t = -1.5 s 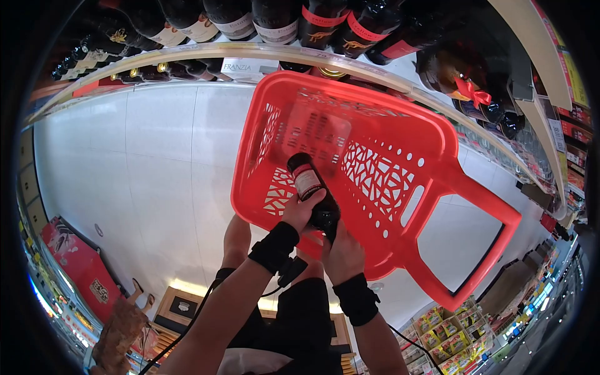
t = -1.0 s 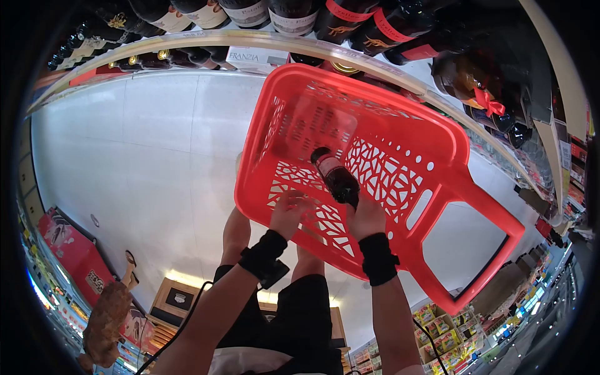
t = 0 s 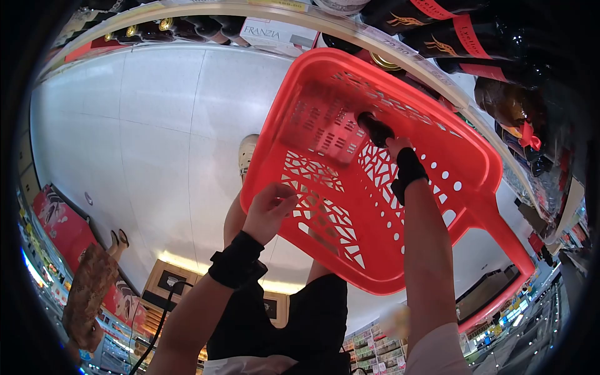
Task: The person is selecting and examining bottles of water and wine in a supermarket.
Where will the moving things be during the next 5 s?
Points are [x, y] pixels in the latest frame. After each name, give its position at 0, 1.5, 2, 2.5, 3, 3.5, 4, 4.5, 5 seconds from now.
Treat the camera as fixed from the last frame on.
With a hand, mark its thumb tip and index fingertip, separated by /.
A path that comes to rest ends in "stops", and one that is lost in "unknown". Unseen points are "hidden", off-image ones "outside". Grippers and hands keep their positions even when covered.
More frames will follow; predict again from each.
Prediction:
dark wine bottle with pinkish-red label: [483, 69] [483, 69] [483, 69] [483, 69] [483, 69] [487, 65] [503, 82] [518, 144] [467, 330]
left hand: [294, 198]/[294, 195] [314, 199]/[313, 195] [326, 199]/[326, 192] [385, 178]/[382, 165] [394, 186]/[393, 170] [355, 177]/[358, 174] [339, 185]/[342, 182] [331, 214]/[332, 208] unknown
right hand: [387, 142]/[392, 143] [398, 170]/[397, 170] [400, 192]/[398, 187] [441, 178]/[441, 169] [548, 75]/[555, 74] [535, 55]/[534, 50] [541, 89]/[537, 84] [561, 191]/[567, 177] unknown

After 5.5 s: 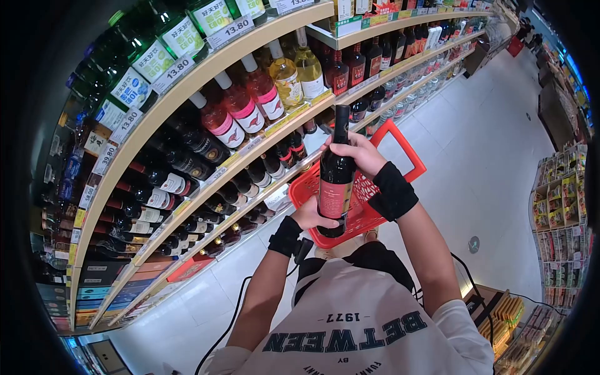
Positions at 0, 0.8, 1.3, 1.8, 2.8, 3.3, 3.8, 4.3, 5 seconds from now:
dark wine bottle with pinkish-red label: [336, 183] [326, 196] [337, 197] [351, 205] [335, 214] [347, 201] [351, 196] [349, 192] [348, 189]
left hand: [338, 225]/[343, 198] [327, 235]/[315, 204] [342, 218]/[328, 192] [343, 218]/[335, 197] [333, 215]/[335, 204] [328, 207]/[328, 195] [319, 218]/[318, 209] [319, 212]/[318, 204] [322, 214]/[322, 206]
right hand: [332, 143]/[327, 144] [321, 180]/[317, 168] [338, 193]/[337, 182] [374, 191]/[373, 185] [350, 215]/[354, 217] [355, 207]/[361, 208] [357, 202]/[360, 202] [353, 196]/[356, 199] [351, 190]/[353, 190]

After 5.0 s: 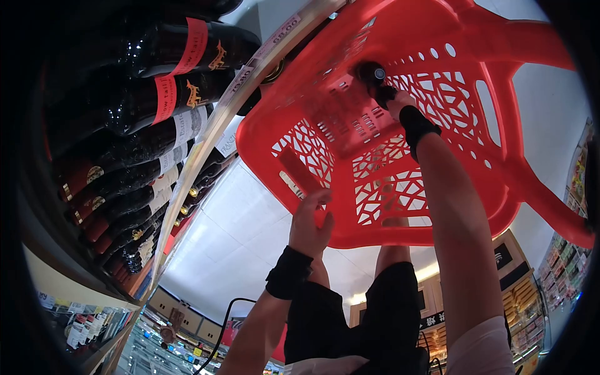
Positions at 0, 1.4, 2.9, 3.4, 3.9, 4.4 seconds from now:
Yellow Tail red wine bottle: [183, 47] [183, 47] [156, 15] outside [476, 191] hidden
left hand: [330, 214]/[328, 191] [320, 214]/[316, 207] [294, 236]/[289, 221] [291, 242]/[287, 233] [319, 282]/[286, 262] outside
right hand: [390, 100]/[392, 97] [407, 126]/[403, 122] [130, 42]/[156, 11] outside unknown

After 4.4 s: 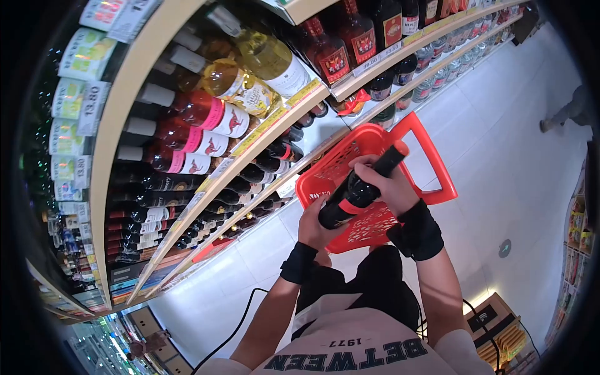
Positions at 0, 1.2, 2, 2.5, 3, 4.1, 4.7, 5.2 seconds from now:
Yellow Tail red wine bottle: [356, 192] [286, 228] [288, 210] [306, 205] [295, 206] [304, 212] [314, 212] [321, 239]
left hand: [345, 225]/[329, 197] [265, 307]/[268, 274] [279, 315]/[280, 268] [243, 292]/[281, 248] [289, 318]/[266, 262] [297, 313]/[274, 271] [301, 309]/[261, 277] [260, 317]/[299, 273]
right hand: [359, 170]/[354, 165] [235, 239]/[235, 202] [237, 233]/[242, 176] [249, 241]/[240, 195] [245, 230]/[249, 161] [277, 240]/[253, 185] [284, 206]/[268, 177] [261, 227]/[256, 220]

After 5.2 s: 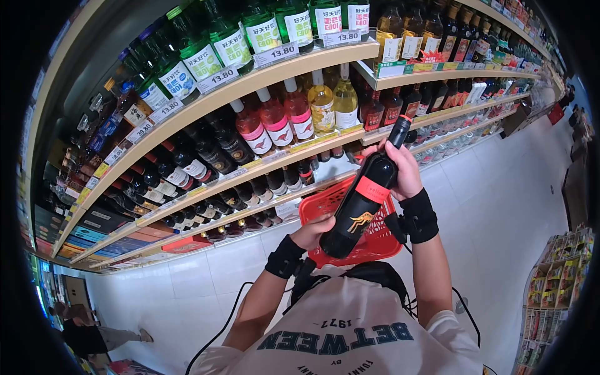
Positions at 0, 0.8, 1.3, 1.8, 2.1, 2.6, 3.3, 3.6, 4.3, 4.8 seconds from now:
Yellow Tail red wine bottle: [364, 199] [340, 227] [344, 238] [350, 235] [356, 236] [353, 233] [356, 231] stops
left hand: [337, 222]/[356, 208] [349, 243]/[346, 218] [350, 252]/[356, 235] [323, 247]/[320, 242] [310, 249]/[303, 241] [310, 250]/[306, 244] [311, 254]/[306, 246] stops
right hand: [388, 144]/[379, 146] [362, 229]/[362, 217] [364, 254]/[372, 251] [363, 253]/[367, 251] [368, 252]/[373, 252] [364, 242]/[372, 241] [364, 238]/[370, 238] [364, 235]/[371, 235] [362, 233]/[369, 232] [363, 232]/[366, 230]

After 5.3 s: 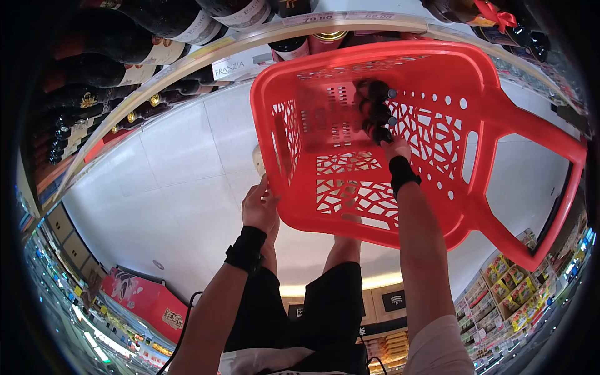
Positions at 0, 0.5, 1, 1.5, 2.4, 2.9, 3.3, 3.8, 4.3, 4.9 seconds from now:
Yellow Tail red wine bottle: [294, 7] [294, 7] [294, 7] [294, 7] outside [402, 5] [443, 120] [503, 254] hidden hidden
left hand: [277, 198]/[266, 173] [278, 198]/[270, 174] [236, 166]/[238, 150] [266, 143]/[251, 113] [274, 159]/[260, 126] [294, 161]/[284, 132] [319, 234]/[325, 211] unknown
right hand: [384, 142]/[391, 138] [406, 143]/[414, 146] [371, 132]/[374, 141] [338, 3]/outside outside outside [567, 221]/[588, 167] unknown

